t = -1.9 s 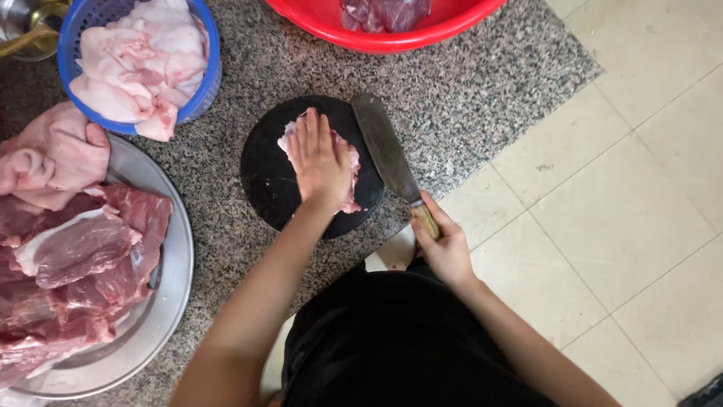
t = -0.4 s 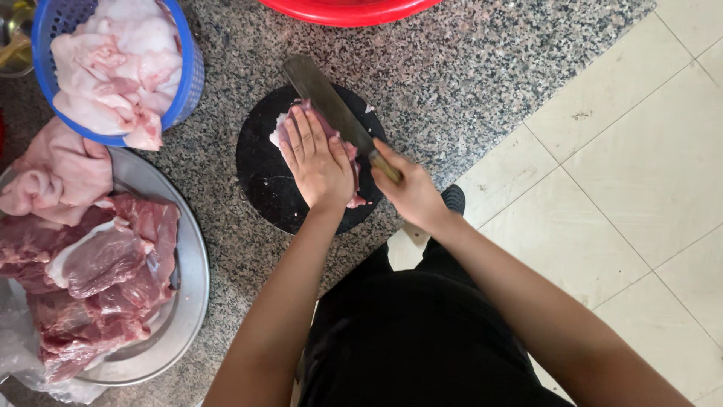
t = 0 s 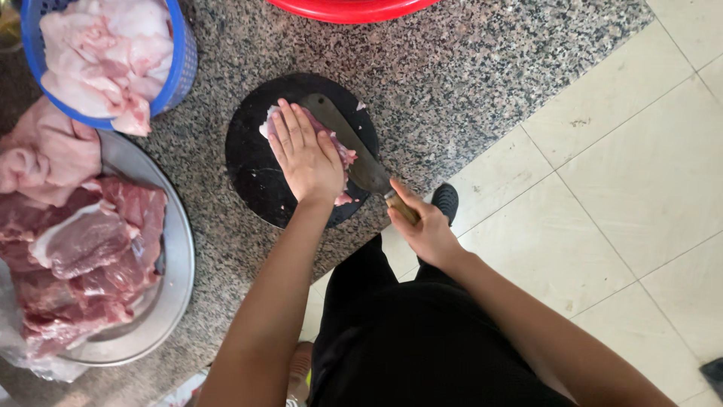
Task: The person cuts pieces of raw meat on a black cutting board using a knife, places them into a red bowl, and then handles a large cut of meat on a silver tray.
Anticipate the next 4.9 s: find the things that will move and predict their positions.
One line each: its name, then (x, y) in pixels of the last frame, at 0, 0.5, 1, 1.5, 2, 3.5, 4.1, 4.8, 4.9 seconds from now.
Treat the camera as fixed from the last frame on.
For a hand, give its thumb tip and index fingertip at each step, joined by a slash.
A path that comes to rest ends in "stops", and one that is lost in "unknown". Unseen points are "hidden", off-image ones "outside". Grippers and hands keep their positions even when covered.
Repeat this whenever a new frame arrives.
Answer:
cleaver with wooden handle: (359, 159) (386, 205) (419, 185) (374, 174) (343, 155) (330, 152) (394, 166) (332, 152) (330, 152)
squarish piece of raw pork: (322, 147) (324, 143) (290, 165) (279, 159) (294, 140) (291, 147) (295, 142) (301, 148) (302, 147)
left hand: (323, 134)/(291, 106) (314, 130)/(280, 101) (304, 171)/(322, 161) (303, 175)/(307, 157) (299, 133)/(280, 97) (293, 131)/(267, 95) (306, 165)/(325, 155) (292, 136)/(261, 102) (293, 137)/(259, 103)
right hand: (390, 213)/(394, 180) (428, 258)/(428, 222) (438, 265)/(450, 232) (382, 253)/(401, 223) (364, 232)/(380, 199) (358, 210)/(362, 175) (433, 238)/(437, 204) (370, 217)/(374, 184) (367, 219)/(372, 185)

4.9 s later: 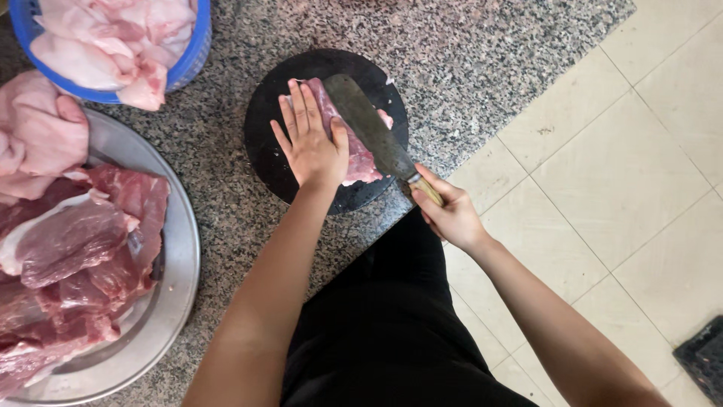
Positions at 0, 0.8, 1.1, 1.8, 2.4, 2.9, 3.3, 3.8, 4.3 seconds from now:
cleaver with wooden handle: (375, 133) (368, 138) (377, 165) (438, 199) (361, 138) (360, 148) (338, 115) (373, 185) (382, 156)
squarish piece of raw pork: (342, 131) (343, 134) (345, 139) (344, 140) (334, 139) (332, 138) (331, 136) (333, 135) (327, 141)
left hand: (334, 120)/(301, 85) (334, 124)/(299, 86) (335, 126)/(302, 88) (313, 140)/(296, 134) (319, 121)/(297, 126) (320, 121)/(304, 128) (319, 121)/(305, 133) (311, 121)/(296, 128) (311, 124)/(280, 144)
right hand: (415, 196)/(415, 166) (402, 197)/(401, 169) (414, 226)/(413, 196) (485, 260)/(481, 231) (391, 205)/(397, 175) (393, 216)/(398, 187) (371, 181)/(374, 152) (409, 248)/(408, 215) (413, 228)/(421, 196)

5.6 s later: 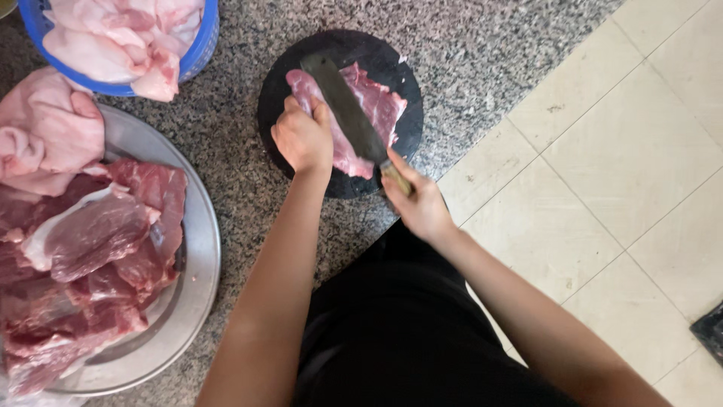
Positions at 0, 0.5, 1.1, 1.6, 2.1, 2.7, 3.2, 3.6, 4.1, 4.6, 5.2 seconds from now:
cleaver with wooden handle: (349, 115) (390, 137) (356, 122) (333, 87) (355, 118) (381, 162) (414, 201) (360, 120) (366, 151) (378, 147) (339, 108)
left hand: (317, 100)/(304, 110) (305, 101)/(295, 117) (312, 99)/(299, 114) (308, 110)/(279, 112) (350, 150)/(330, 116) (347, 153)/(327, 120) (324, 173)/(304, 140) (336, 142)/(315, 108) (333, 149)/(306, 110) (327, 145)/(300, 107) (319, 128)/(297, 90)
right hand: (383, 182)/(387, 150) (427, 201)/(430, 169) (392, 186)/(396, 157) (370, 148)/(376, 117) (389, 184)/(394, 153) (419, 226)/(421, 196) (458, 263)/(458, 229) (391, 193)/(400, 161) (402, 218)/(406, 187) (415, 213)/(420, 181) (374, 175)/(380, 144)

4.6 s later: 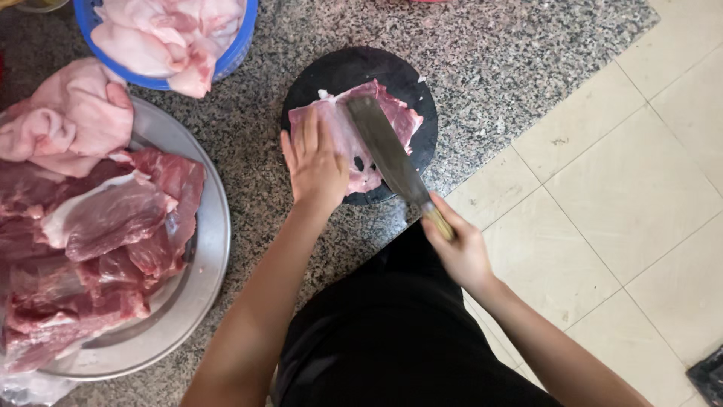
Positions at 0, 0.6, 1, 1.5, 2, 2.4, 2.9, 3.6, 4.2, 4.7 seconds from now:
cleaver with wooden handle: (392, 159) (358, 120) (434, 104) (490, 120) (529, 131) (374, 96) (264, 141) (323, 124) (466, 93) (457, 112)
squarish piece of raw pork: (354, 133) (358, 136) (359, 139) (359, 153) outside outside stops
oblong piece of pork with white fat edge: (110, 215) (110, 215) (110, 215) (110, 215) (110, 215) (110, 215) (98, 209) (69, 207) (363, 115) (373, 100)
left hand: (342, 154)/(320, 115) (336, 136)/(319, 99) (356, 112)/(337, 94) (415, 109)/(408, 119) outside (243, 171)/(246, 163) (106, 211)/(61, 246) (86, 188)/(93, 204) (352, 68)/(344, 41) (385, 130)/(364, 134)
right hand: (424, 226)/(431, 196) (387, 186)/(395, 156) (444, 181)/(456, 153) (483, 193)/(499, 171) (511, 205)/(530, 185) (397, 173)/(409, 138) (313, 203)/(313, 168) (358, 192)/(364, 159) (467, 176)/(484, 147) (462, 188)/(475, 162)

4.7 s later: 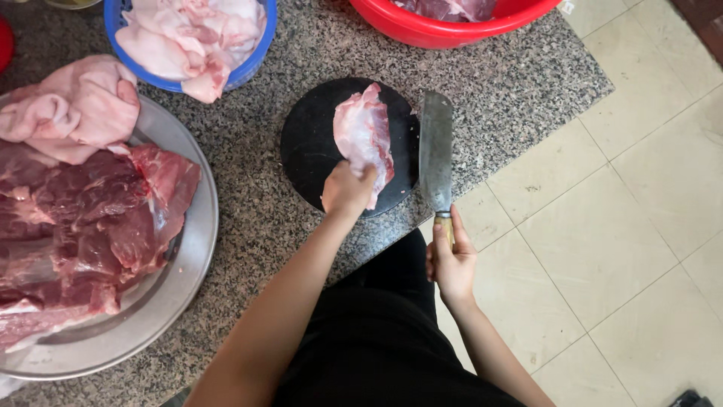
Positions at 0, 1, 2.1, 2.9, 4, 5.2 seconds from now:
cleaver with wooden handle: (437, 158) (448, 170) (393, 143) (396, 162) (390, 179) (441, 179)
left hand: (373, 168)/(352, 169) (372, 188)/(364, 177) (367, 131)/(358, 97) (359, 123)/(348, 95) (368, 161)/(360, 126) (369, 202)/(364, 192)
right hand: (438, 227)/(451, 205) (444, 236)/(458, 215) (409, 208)/(420, 184) (411, 228)/(421, 203) (405, 245)/(411, 220) (453, 248)/(458, 225)

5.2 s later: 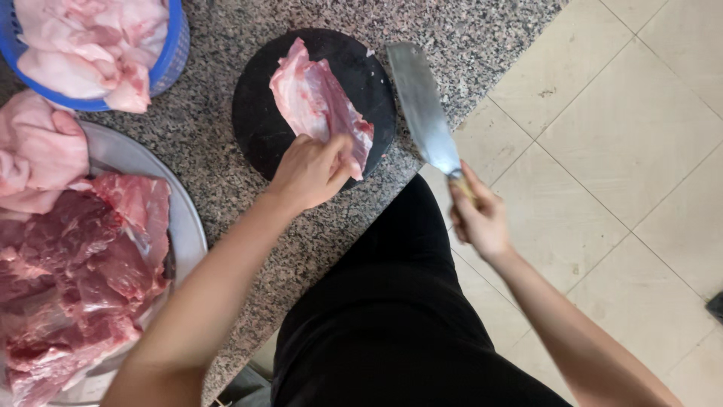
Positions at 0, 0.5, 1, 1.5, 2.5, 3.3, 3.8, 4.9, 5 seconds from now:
cleaver with wooden handle: (427, 116) (370, 109) (377, 100) (363, 127) (330, 93) (394, 177) (361, 116) (390, 197) (395, 202)
oblong piece of pork with white fat edge: (320, 107) (318, 106) (321, 112) (315, 112) (313, 117) (311, 123) (318, 120) stops
left hand: (351, 166)/(343, 156) (335, 164)/(331, 160) (323, 118)/(313, 93) (329, 97)/(284, 76) (317, 95)/(275, 60) (286, 127)/(312, 90) (336, 183)/(339, 183) (342, 132)/(309, 99) (341, 135)/(308, 101)
right hand: (456, 191)/(458, 163) (399, 185)/(407, 156) (393, 181)/(408, 149) (392, 198)/(398, 167) (366, 157)/(370, 128) (440, 231)/(436, 202) (392, 191)/(398, 159) (432, 252)/(428, 218) (442, 256)/(436, 223)

